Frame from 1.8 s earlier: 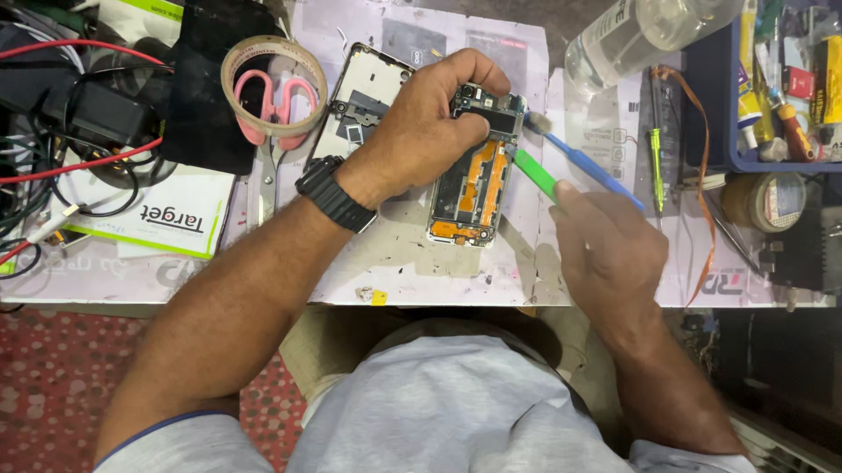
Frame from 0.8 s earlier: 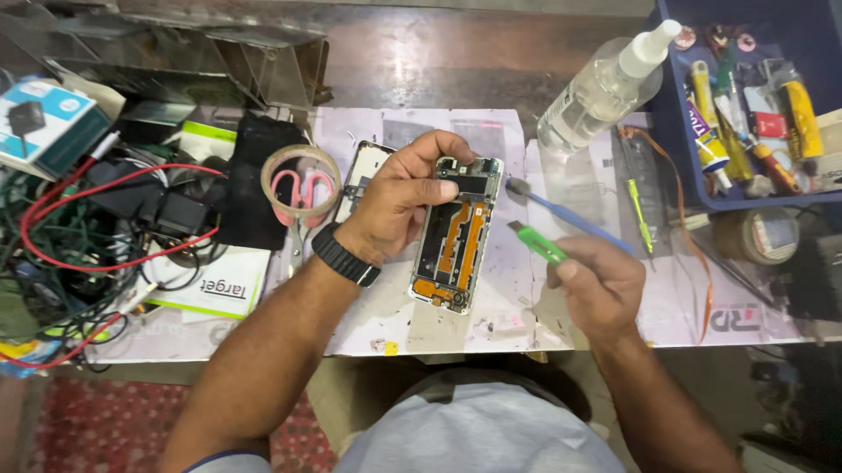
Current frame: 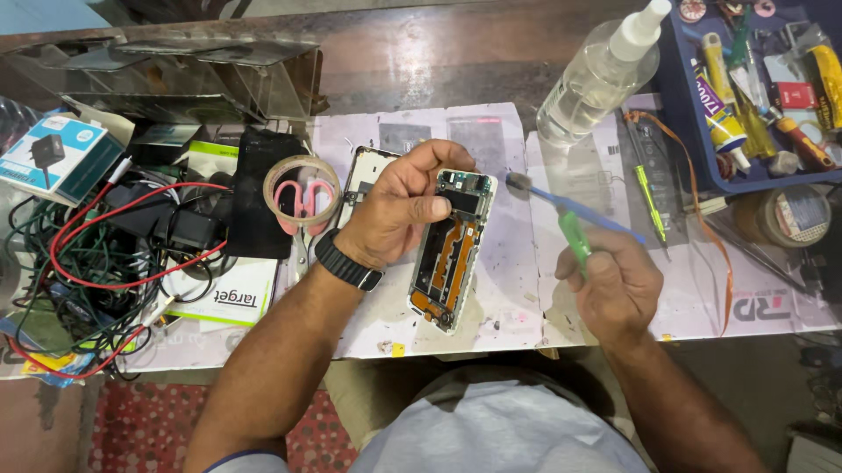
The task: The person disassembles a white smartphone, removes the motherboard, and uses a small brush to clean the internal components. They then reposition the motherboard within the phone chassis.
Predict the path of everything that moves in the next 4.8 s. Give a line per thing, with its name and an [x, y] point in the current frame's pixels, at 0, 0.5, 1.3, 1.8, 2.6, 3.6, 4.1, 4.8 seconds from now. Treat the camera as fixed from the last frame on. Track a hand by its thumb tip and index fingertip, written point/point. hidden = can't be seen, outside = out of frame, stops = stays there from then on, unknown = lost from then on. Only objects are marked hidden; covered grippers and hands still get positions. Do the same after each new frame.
white smartphone chassis with orange flex cables: [451, 251] [465, 245] [469, 239] [469, 241] [471, 242] [480, 248] stops
small green and black motherboard: [464, 193] [473, 193] [473, 192] [476, 194] [479, 198] [489, 205] stops
green-handled blade tool: [576, 239] [577, 240] [569, 234] [575, 230] [583, 222] [534, 207] [507, 236] [518, 266]
left hand: [447, 207]/[468, 160] [461, 205]/[474, 166] [464, 209]/[474, 169] [468, 211]/[476, 172] [471, 214]/[479, 173] [475, 236]/[495, 182] [473, 238]/[495, 180] [471, 228]/[494, 179]
right hand: [601, 260]/[581, 236] [600, 259]/[579, 237] [594, 253]/[574, 236] [591, 252]/[576, 232] [584, 247]/[581, 225] [514, 238]/[523, 195] [510, 237]/[512, 194] [508, 238]/[515, 210]

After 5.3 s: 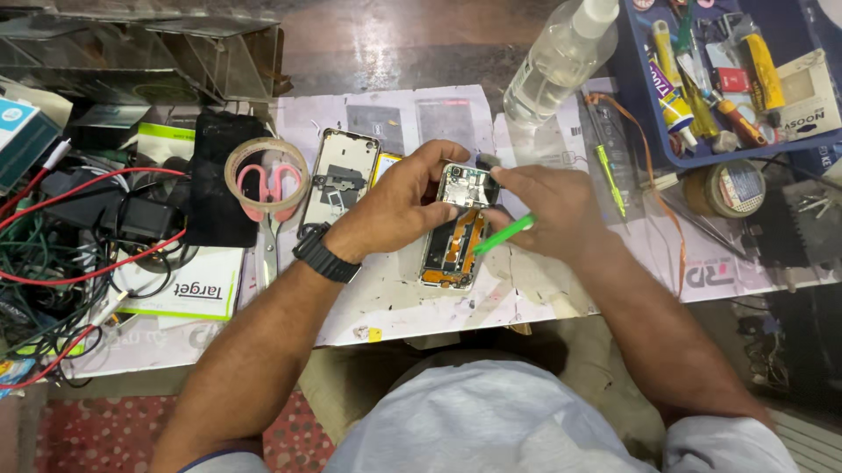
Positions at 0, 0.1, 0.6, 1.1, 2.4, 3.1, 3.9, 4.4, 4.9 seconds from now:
small green and black motherboard: [470, 187] [469, 186] [471, 184] [469, 184] [470, 186] [505, 170] [473, 199] [447, 203] [448, 208]
green-handled blade tool: [504, 235] [499, 242] [512, 209] [514, 205] [534, 216] [598, 143] [548, 172] [528, 213] [540, 194]
blue toothbrush: [542, 183] [542, 183] [542, 183] [542, 183] [542, 183] [542, 183] [542, 183] [542, 183] [552, 196]
left hand: [452, 213]/[467, 160] [452, 211]/[465, 162] [460, 210]/[475, 162] [454, 210]/[462, 162] [450, 212]/[461, 164] [451, 216]/[466, 169] [468, 219]/[474, 187] [449, 218]/[459, 194] [447, 220]/[456, 199]
right hand: [487, 216]/[496, 172] [487, 217]/[496, 179] [494, 216]/[492, 161] [491, 214]/[493, 167] [503, 195]/[505, 176] [530, 173]/[540, 143] [499, 214]/[506, 205] [534, 232]/[555, 212] [516, 217]/[520, 197]

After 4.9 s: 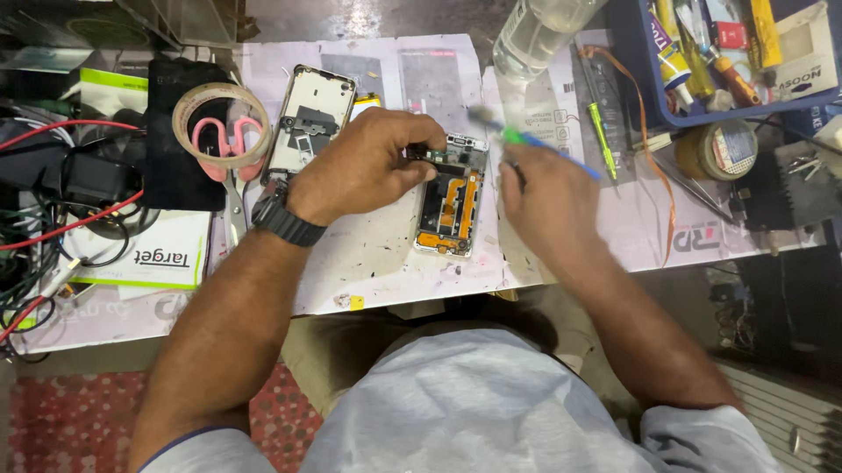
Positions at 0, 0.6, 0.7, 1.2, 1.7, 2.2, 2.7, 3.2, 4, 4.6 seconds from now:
small green and black motherboard: [432, 159] [443, 170] [444, 170] [407, 102] [446, 138] [456, 170] [446, 171] [444, 176] [457, 179] [452, 174]
green-handled blade tool: [529, 145] [511, 133] stops
blue toothbrush: [542, 146] [528, 131] stops
left hand: [430, 172]/[439, 148] [426, 181]/[439, 159] [427, 183]/[439, 159] [398, 124]/[392, 93] [433, 151]/[435, 133] [432, 175]/[446, 155] [435, 182]/[446, 162] [422, 187]/[439, 165] [435, 193]/[450, 173] [427, 184]/[443, 168]
right hand: [503, 169]/[508, 148] [482, 176]/[480, 155] [483, 176]/[479, 157] [475, 186]/[471, 164] [473, 196]/[452, 181] [480, 201]/[459, 184] [478, 169]/[474, 149] [473, 188]/[462, 156] [478, 169]/[473, 145] [470, 174]/[460, 156]

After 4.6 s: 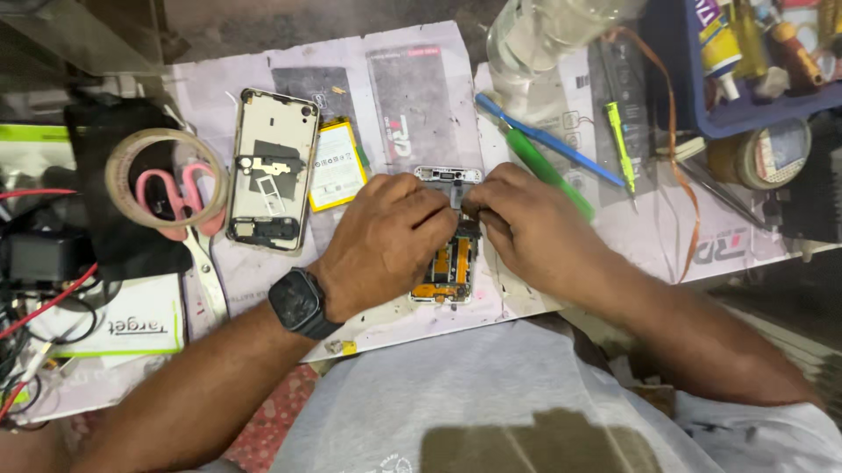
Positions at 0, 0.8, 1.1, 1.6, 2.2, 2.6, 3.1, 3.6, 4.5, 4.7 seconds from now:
small green and black motherboard: [460, 226] [458, 233] [458, 235] [459, 236] [461, 241] [461, 242] [457, 237] [441, 221] [442, 212] [439, 209]
left hand: [432, 237]/[450, 223] [436, 255]/[442, 231] [437, 261]/[434, 247] [436, 265]/[435, 252] [440, 262]/[437, 252] [436, 268]/[439, 258] [438, 253]/[439, 239] [420, 232]/[415, 171] [415, 258]/[393, 187] [411, 254]/[389, 197]
right hand: [482, 221]/[470, 202] [474, 229]/[472, 210] [475, 231]/[472, 207] [478, 231]/[470, 210] [480, 238]/[471, 214] [482, 252]/[470, 219] [476, 251]/[468, 221] [470, 238]/[468, 213] [470, 229]/[471, 205] [466, 222]/[468, 198]

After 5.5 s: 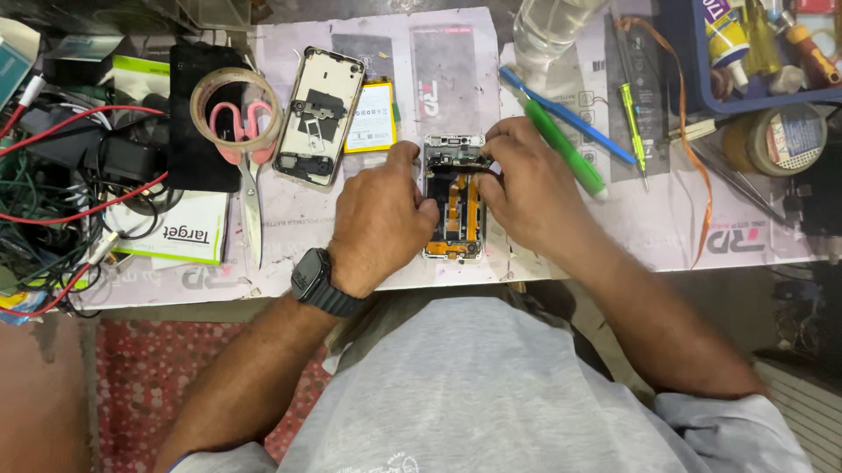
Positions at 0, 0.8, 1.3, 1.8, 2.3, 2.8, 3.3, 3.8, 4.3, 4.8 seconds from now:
white smartphone chassis with orange flex cables: [454, 198] [454, 198] [457, 193] [457, 191] [465, 192] [459, 195] [455, 207] [457, 186] [443, 138] [442, 156]
small green and black motherboard: [458, 162] [461, 162] [463, 160] [461, 152] [471, 140] [459, 156] [484, 113] [541, 147] [505, 241] [497, 222]
left hand: [430, 200]/[417, 150] [451, 258]/[426, 200] [449, 259]/[436, 203] [449, 258]/[435, 203] [449, 259]/[437, 195] [452, 262]/[444, 193] [434, 211]/[437, 177] [434, 171]/[452, 139] [415, 129]/[437, 98] [420, 144]/[453, 118]
right hand: [482, 181]/[487, 154] [484, 181]/[484, 153] [487, 179]/[488, 153] [485, 167]/[490, 146] [491, 154]/[498, 139] [482, 162]/[486, 158] [514, 127]/[512, 113] [568, 153]/[577, 99] [527, 244]/[523, 219] [475, 156]/[469, 122]

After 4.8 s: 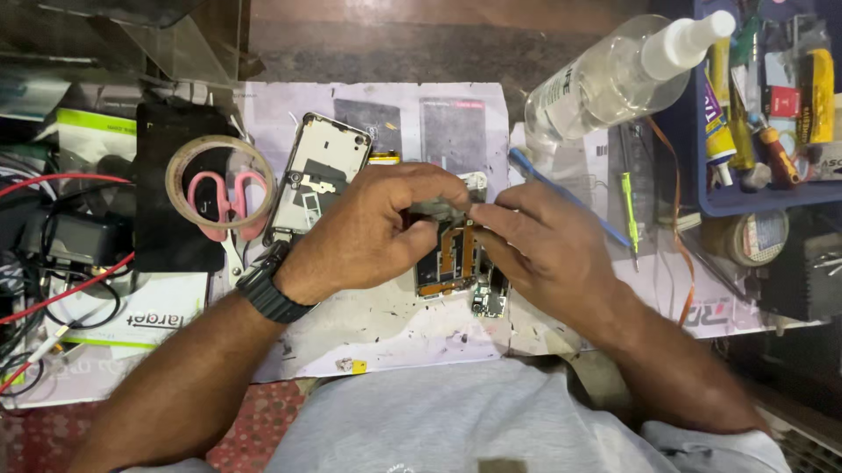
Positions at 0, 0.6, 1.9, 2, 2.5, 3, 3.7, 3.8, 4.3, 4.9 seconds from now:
left hand: [425, 224]/[461, 202] [430, 220]/[454, 205] [450, 230]/[464, 213] [450, 229]/[467, 217] [448, 231]/[470, 211] [436, 227]/[463, 224] [453, 229]/[471, 212] [451, 232]/[467, 214] [462, 238]/[470, 223] [456, 246]/[468, 221]

